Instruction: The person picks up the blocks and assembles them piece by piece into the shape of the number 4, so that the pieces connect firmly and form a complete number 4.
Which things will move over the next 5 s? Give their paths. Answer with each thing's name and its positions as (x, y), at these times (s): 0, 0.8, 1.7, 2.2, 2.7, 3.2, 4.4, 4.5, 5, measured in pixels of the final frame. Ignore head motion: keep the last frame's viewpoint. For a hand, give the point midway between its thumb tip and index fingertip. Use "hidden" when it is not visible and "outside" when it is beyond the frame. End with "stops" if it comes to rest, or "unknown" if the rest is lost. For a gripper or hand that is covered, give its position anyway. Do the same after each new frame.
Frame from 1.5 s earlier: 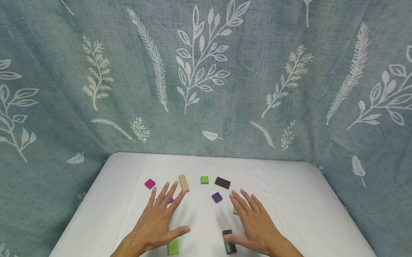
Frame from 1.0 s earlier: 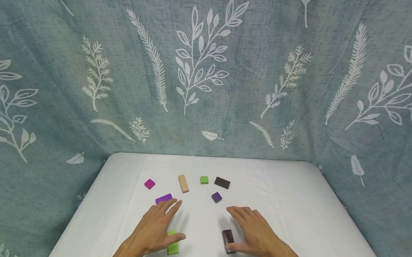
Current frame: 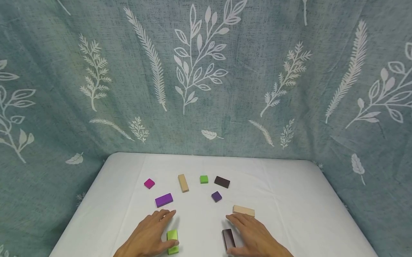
lime green rectangular block: (173, 241) (173, 241) (174, 238) (180, 233) (187, 227) (192, 225) (200, 221) (200, 221) (204, 221)
dark brown rectangular block: (229, 241) (229, 241) (229, 241) (227, 242) (219, 244) (213, 247) (208, 247) stops
left hand: (183, 224) (181, 231) (183, 236) (189, 230) (195, 224) (202, 218) (209, 214) (210, 213) (213, 215)
right hand: (231, 229) (229, 234) (230, 236) (229, 238) (221, 239) (214, 241) (210, 242) stops

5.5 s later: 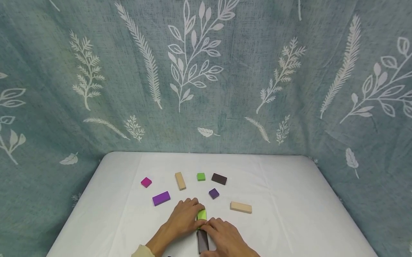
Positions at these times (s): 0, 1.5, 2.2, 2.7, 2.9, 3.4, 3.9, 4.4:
left hand: (210, 212) (210, 212) (210, 212) (207, 209) (205, 209) (199, 208) (200, 213) (205, 225)
right hand: (205, 237) (205, 236) (205, 236) (206, 236) (209, 232) (214, 226) (218, 222) (220, 216)

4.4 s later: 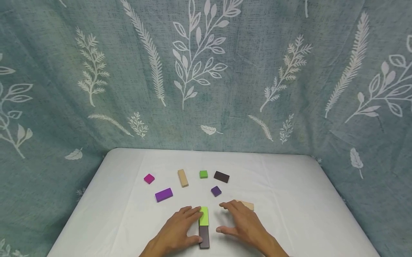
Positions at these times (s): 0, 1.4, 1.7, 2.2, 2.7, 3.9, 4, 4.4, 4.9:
right hand: (223, 213) (222, 192) (222, 190) (222, 187) (219, 188) stops

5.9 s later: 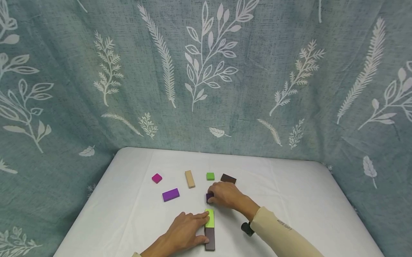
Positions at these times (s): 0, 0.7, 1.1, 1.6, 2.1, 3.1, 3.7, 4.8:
right hand: (214, 195) (212, 199) (212, 200) (212, 202) (212, 203) (214, 196) (225, 195) (245, 205)

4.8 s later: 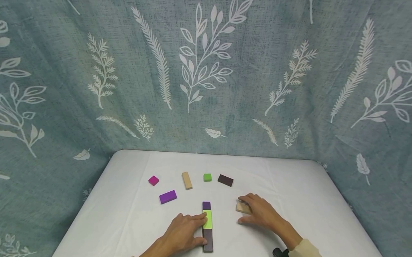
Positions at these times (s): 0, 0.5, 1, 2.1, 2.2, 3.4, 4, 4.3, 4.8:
natural wood rectangular block: (245, 208) (245, 208) (247, 210) (243, 207) (241, 206) (226, 206) (224, 206) stops
right hand: (241, 206) (244, 207) (248, 207) (245, 204) (243, 203) (230, 203) (227, 203) stops

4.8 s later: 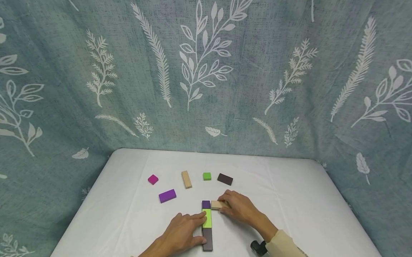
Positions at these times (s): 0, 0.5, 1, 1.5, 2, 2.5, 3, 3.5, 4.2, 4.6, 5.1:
right hand: (223, 203) (223, 203) (222, 203) (222, 203) (222, 204) (222, 204) (222, 203) (223, 203) (225, 198) (229, 192) (234, 187)

